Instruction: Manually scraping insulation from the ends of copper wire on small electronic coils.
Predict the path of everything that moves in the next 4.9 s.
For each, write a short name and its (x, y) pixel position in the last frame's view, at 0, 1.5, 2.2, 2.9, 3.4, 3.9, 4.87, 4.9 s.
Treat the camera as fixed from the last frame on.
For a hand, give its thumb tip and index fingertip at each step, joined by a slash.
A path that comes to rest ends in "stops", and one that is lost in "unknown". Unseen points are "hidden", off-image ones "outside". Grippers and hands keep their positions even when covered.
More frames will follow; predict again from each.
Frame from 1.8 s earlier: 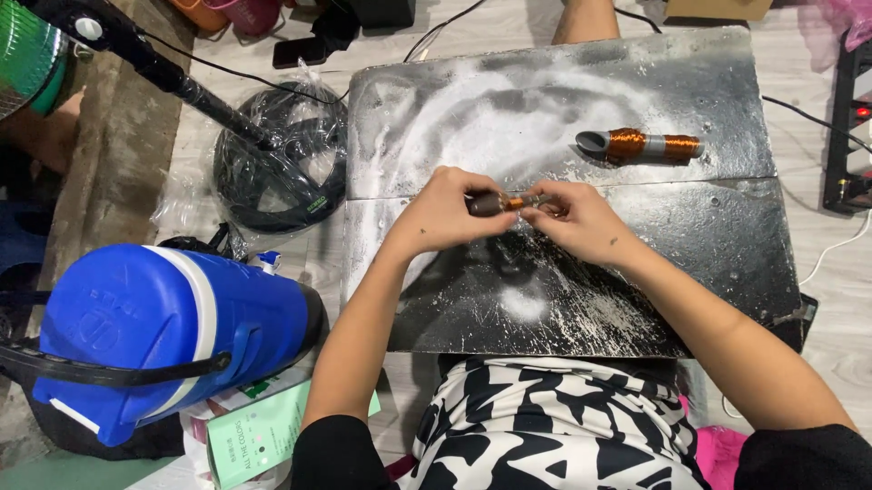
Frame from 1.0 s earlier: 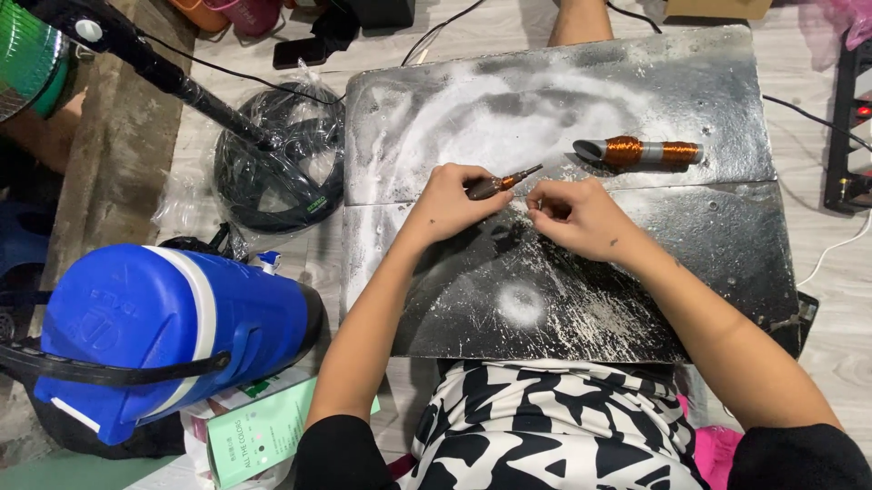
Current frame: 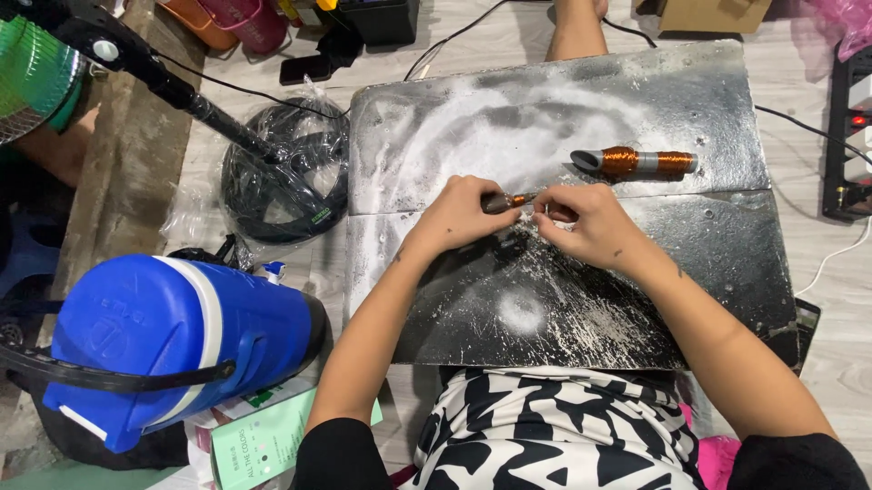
small copper coil on a dark-handled rod: (514, 201) (517, 196) (520, 205) (533, 235) (514, 197) (526, 223) (489, 169) (485, 168)
grey pipe spool wound with copper wire: (635, 162) (635, 162) (635, 162) (635, 162) (635, 162) (611, 183) (607, 193) (607, 193)
left hand: (514, 218)/(500, 212) (519, 214)/(512, 201) (522, 221)/(510, 212) (527, 248)/(521, 232) (520, 215)/(511, 199) (526, 238)/(516, 218) (499, 177)/(496, 163) (495, 175)/(492, 162)
right hand: (536, 217)/(536, 215) (542, 216)/(537, 211) (537, 222)/(544, 220) (547, 208)/(548, 205) (541, 217)/(536, 213) (548, 207)/(549, 207) (590, 215)/(590, 162) (593, 216)/(591, 159)

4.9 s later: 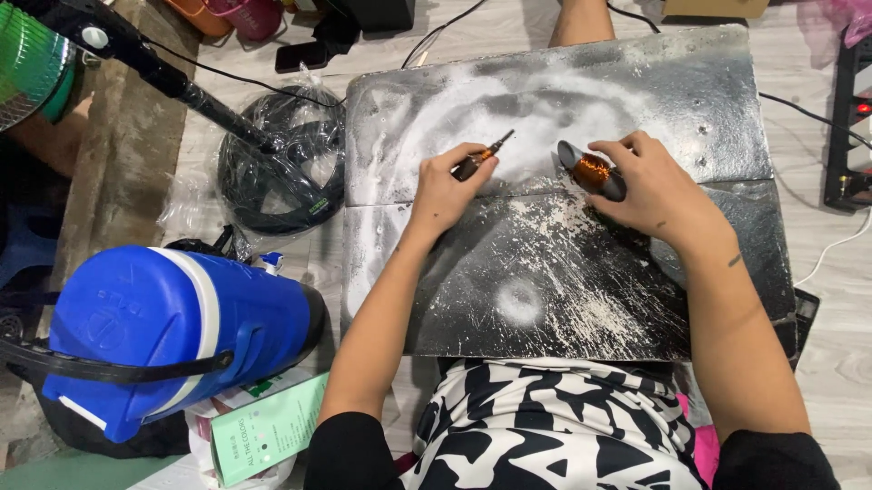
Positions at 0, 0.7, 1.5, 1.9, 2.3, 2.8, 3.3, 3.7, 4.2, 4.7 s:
small copper coil on a dark-handled rod: (482, 157) (322, 125) (490, 181) (513, 215) (493, 171) (517, 232) (496, 177) (518, 230) (504, 182) (514, 234)
grey pipe spool wound with copper wire: (606, 181) (640, 151) (642, 168) stops
left hand: (493, 164)/(490, 150) (338, 113)/(332, 111) (502, 189)/(500, 175) (505, 232)/(505, 216) (495, 190)/(489, 175) (518, 244)/(516, 228) (499, 196)/(492, 183) (516, 245)/(518, 232) (505, 202)/(496, 192) (514, 247)/(513, 236)
right hand: (593, 205)/(591, 147) (653, 166)/(643, 119) (515, 188)/(507, 183) (529, 180)/(524, 182) (525, 198)/(521, 199) (538, 191)/(536, 190) (530, 209)/(532, 208) (534, 198)/(529, 194) (528, 210)/(531, 209) (534, 199)/(531, 194)

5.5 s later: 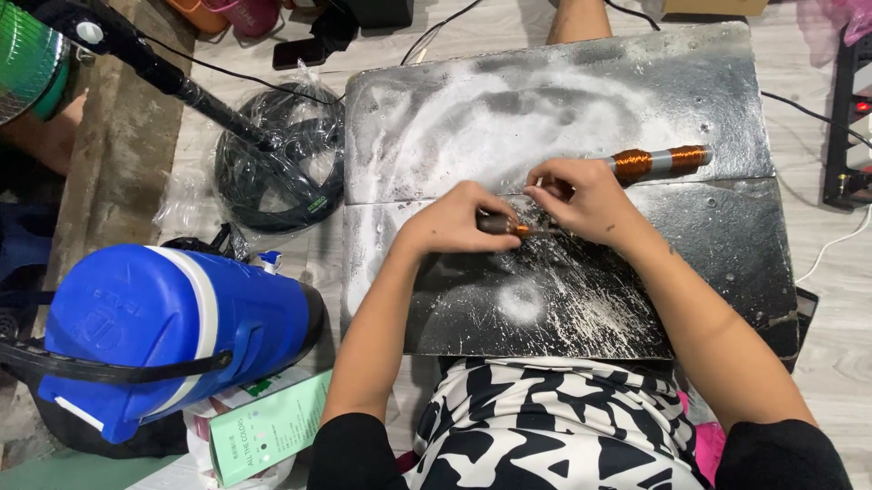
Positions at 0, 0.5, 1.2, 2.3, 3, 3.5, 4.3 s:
small copper coil on a dark-handled rod: (514, 227) (503, 169) (520, 212) (503, 165) (519, 207) (515, 186) (520, 212)
left hand: (514, 239)/(514, 227) (506, 188)/(497, 175) (520, 229)/(526, 201) (512, 182)/(504, 163) (527, 219)/(523, 204) (518, 201)/(505, 198) (526, 227)/(522, 208)

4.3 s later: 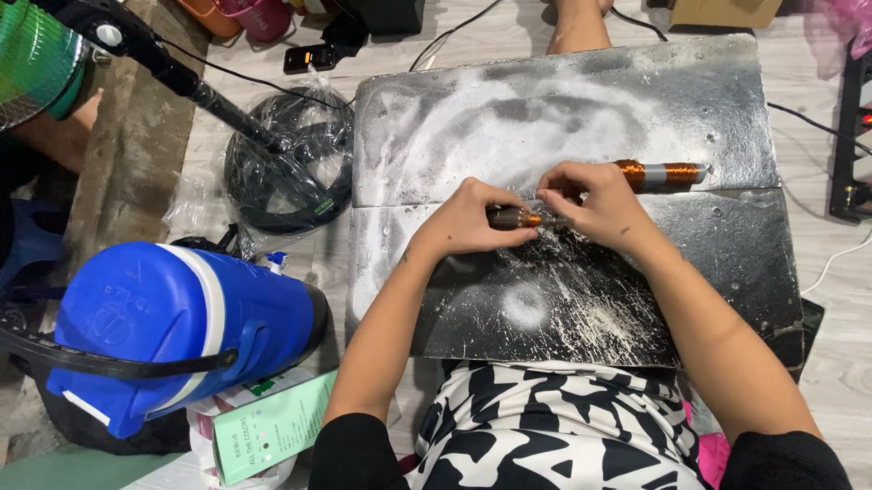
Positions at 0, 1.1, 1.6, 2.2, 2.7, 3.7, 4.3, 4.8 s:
small copper coil on a dark-handled rod: (525, 219) (526, 227) (513, 184) (484, 159) (307, 124) (528, 177) (532, 197) (523, 204)
grey pipe spool wound with copper wire: (642, 174) (642, 174) (642, 174) (629, 176) (666, 146) (676, 154) stops
left hand: (531, 235)/(527, 215) (528, 239)/(528, 223) (524, 199)/(519, 186) (492, 166)/(489, 159) (324, 115)/(317, 109) (536, 188)/(525, 172) (538, 216)/(521, 201) (520, 226)/(522, 202)
right hand: (547, 192)/(540, 191) (543, 193)/(540, 190) (535, 206)/(533, 204) (631, 199)/(621, 156) (670, 165)/(668, 131) (551, 195)/(537, 194) (553, 192)/(552, 192) (549, 197)/(538, 194)

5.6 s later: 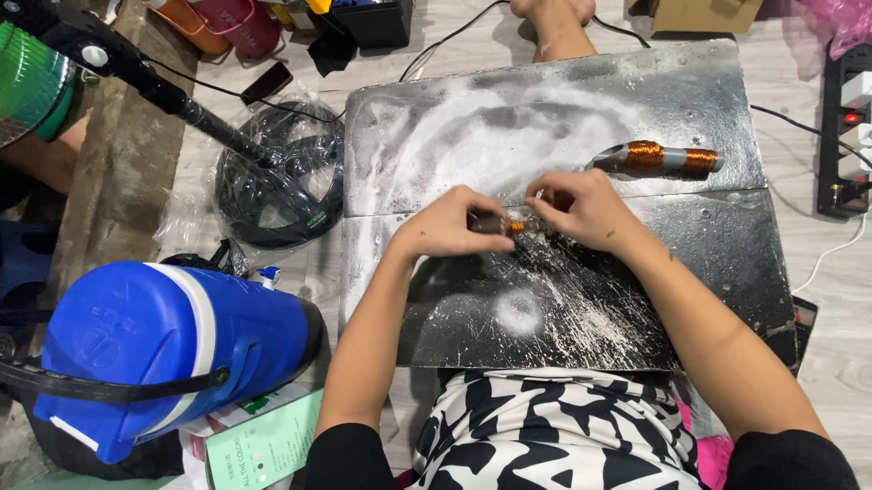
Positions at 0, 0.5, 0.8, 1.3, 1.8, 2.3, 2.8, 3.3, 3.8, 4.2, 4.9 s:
small copper coil on a dark-handled rod: (508, 226) (498, 183) (512, 238) (502, 188) (520, 247) (500, 196) (520, 224) (505, 205) (505, 191) (514, 246) (510, 226)
left hand: (506, 246)/(508, 230) (500, 205)/(494, 202) (509, 251)/(506, 247) (498, 200)/(496, 209) (509, 248)/(515, 253) (493, 199)/(505, 206) (510, 238)/(507, 244) (497, 213)/(506, 216) (499, 204)/(500, 213) (501, 247)/(509, 251) (502, 228)/(513, 236)
right hand: (536, 200)/(527, 196) (528, 224)/(530, 222) (529, 209)/(527, 205) (524, 213)/(525, 214) (534, 200)/(530, 197) (532, 212)/(532, 210) (542, 210)/(539, 213) (532, 212)/(525, 212) (530, 214)/(526, 211) (535, 206)/(528, 202) (532, 205)/(524, 200)

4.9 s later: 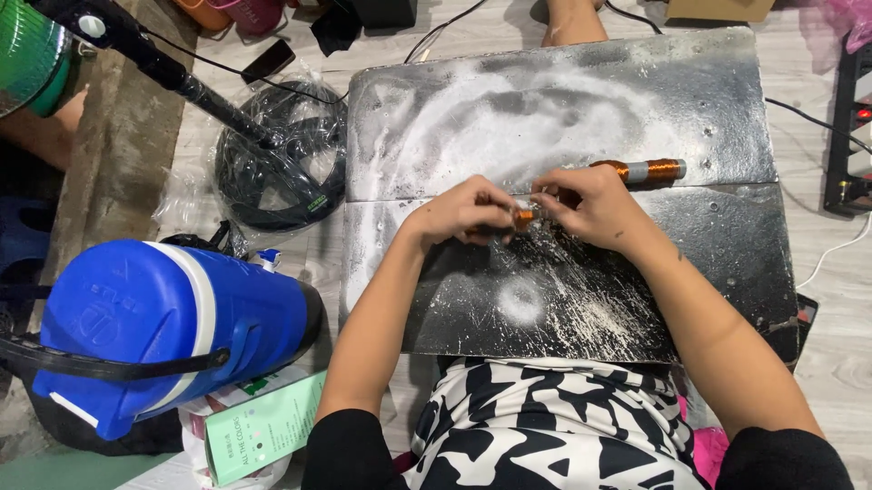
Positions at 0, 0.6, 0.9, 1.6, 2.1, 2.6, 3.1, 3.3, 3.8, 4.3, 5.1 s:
small copper coil on a dark-handled rod: (518, 215) (505, 175) (518, 243) (515, 240) (511, 182) (522, 216) (518, 208) (520, 233) (515, 182) (521, 225) (523, 245)
grey pipe spool wound with copper wire: (623, 174) (623, 174) (623, 174) (623, 174) (623, 174) (561, 170) (566, 178) (553, 175) (530, 155) (539, 157) (540, 166)
left hand: (510, 217)/(521, 225) (498, 184)/(506, 193) (505, 239)/(514, 245) (504, 238)/(513, 241) (502, 187)/(510, 197) (507, 225)/(505, 232) (508, 212)/(515, 222) (505, 235)/(516, 238) (504, 192)/(515, 198) (511, 230)/(515, 231) (510, 244)/(517, 249)
right hand: (542, 194)/(534, 189) (532, 212)/(531, 209) (537, 196)/(531, 196) (535, 203)/(527, 201) (535, 208)/(531, 206) (540, 199)/(535, 197) stops

